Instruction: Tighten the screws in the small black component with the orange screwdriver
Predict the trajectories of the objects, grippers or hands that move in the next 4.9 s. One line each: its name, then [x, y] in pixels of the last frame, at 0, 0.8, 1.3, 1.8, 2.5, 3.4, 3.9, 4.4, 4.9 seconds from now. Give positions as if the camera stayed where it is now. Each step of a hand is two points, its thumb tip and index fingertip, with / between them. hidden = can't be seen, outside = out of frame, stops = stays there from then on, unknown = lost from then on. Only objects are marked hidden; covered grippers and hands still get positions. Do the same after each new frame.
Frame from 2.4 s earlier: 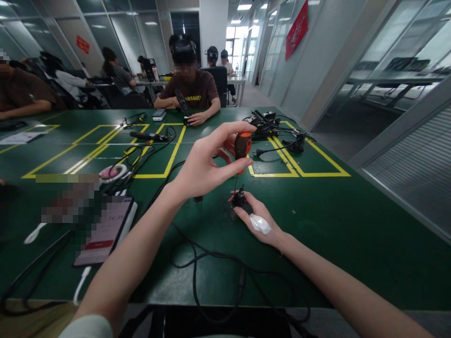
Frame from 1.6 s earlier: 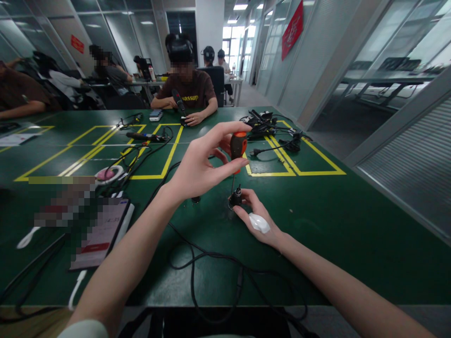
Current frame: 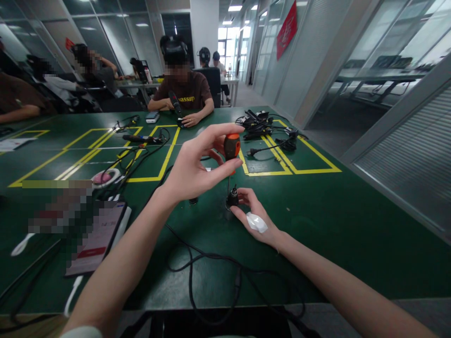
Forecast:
left hand: [239, 165]/[242, 132] [236, 162]/[244, 133] [239, 165]/[244, 135] [240, 162]/[237, 134] [235, 160]/[248, 126] [237, 164]/[248, 133] [232, 157]/[237, 129] [233, 157]/[234, 130] [233, 157]/[233, 132]

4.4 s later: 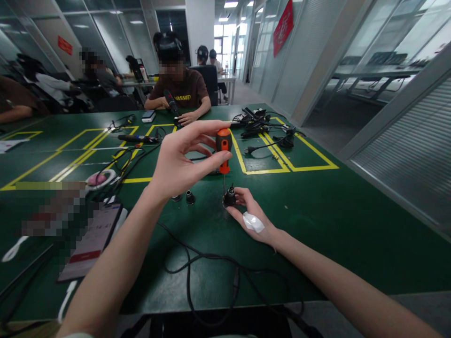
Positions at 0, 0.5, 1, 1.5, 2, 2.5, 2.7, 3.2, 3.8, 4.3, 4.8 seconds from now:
left hand: [229, 156]/[229, 128] [229, 156]/[228, 131] [229, 157]/[231, 123] [227, 158]/[234, 128] [234, 160]/[231, 131] [231, 161]/[243, 128] [235, 163]/[240, 135] [234, 157]/[222, 139] [225, 151]/[238, 131] [233, 154]/[234, 136] [237, 156]/[247, 132]

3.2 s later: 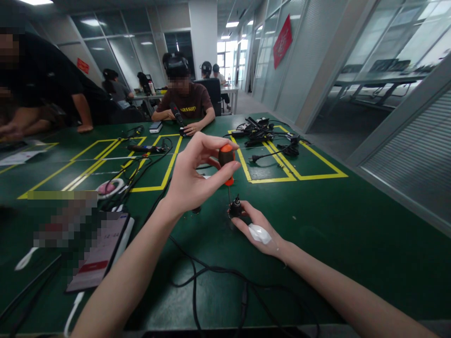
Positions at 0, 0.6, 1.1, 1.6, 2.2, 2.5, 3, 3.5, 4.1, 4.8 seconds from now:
left hand: [239, 168]/[228, 151] [231, 162]/[243, 144] [239, 165]/[239, 147] [243, 167]/[252, 144] [236, 164]/[257, 143] [246, 165]/[251, 148] [233, 160]/[247, 147] [230, 159]/[241, 146] [226, 160]/[246, 142] [237, 164]/[242, 144]

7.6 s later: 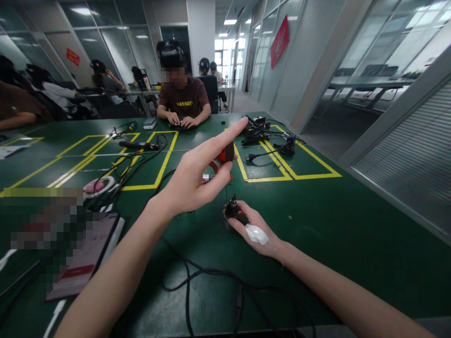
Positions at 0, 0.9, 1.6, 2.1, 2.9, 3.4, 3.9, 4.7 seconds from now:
left hand: [231, 167]/[254, 130] [236, 168]/[242, 141] [234, 171]/[253, 132] [246, 178]/[237, 167] [242, 175]/[228, 181] [251, 175]/[228, 113] [237, 162]/[243, 125] [235, 158]/[238, 122]
right hand: [228, 220]/[224, 209] [228, 219]/[224, 209] [228, 219]/[224, 209] [228, 219]/[224, 209] [228, 219]/[225, 206] [228, 219]/[225, 204] [228, 219]/[229, 203] [229, 219]/[231, 203]

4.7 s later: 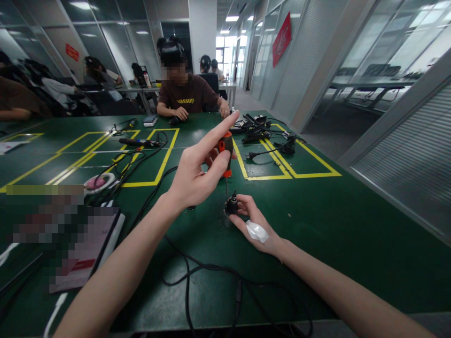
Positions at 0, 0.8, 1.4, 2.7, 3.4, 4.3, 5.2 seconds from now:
orange and black screwdriver: [226, 165] [222, 165] [216, 168] [224, 168] [227, 169] [226, 169] [230, 170]
left hand: [236, 154]/[240, 118] [232, 156]/[236, 133] [225, 155]/[230, 143] [232, 162]/[242, 134] [224, 157]/[244, 128] [228, 157]/[246, 137] [232, 157]/[252, 137]

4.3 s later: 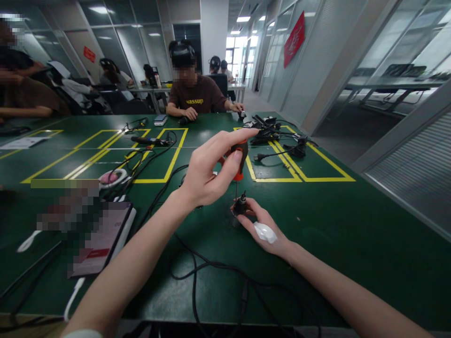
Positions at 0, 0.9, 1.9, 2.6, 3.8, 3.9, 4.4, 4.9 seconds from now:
left hand: [241, 156]/[260, 138] [245, 157]/[265, 138] [249, 158]/[258, 137] [243, 160]/[265, 133] [251, 165]/[255, 138] [249, 169]/[258, 138] [244, 173]/[265, 127] [253, 180]/[252, 168]

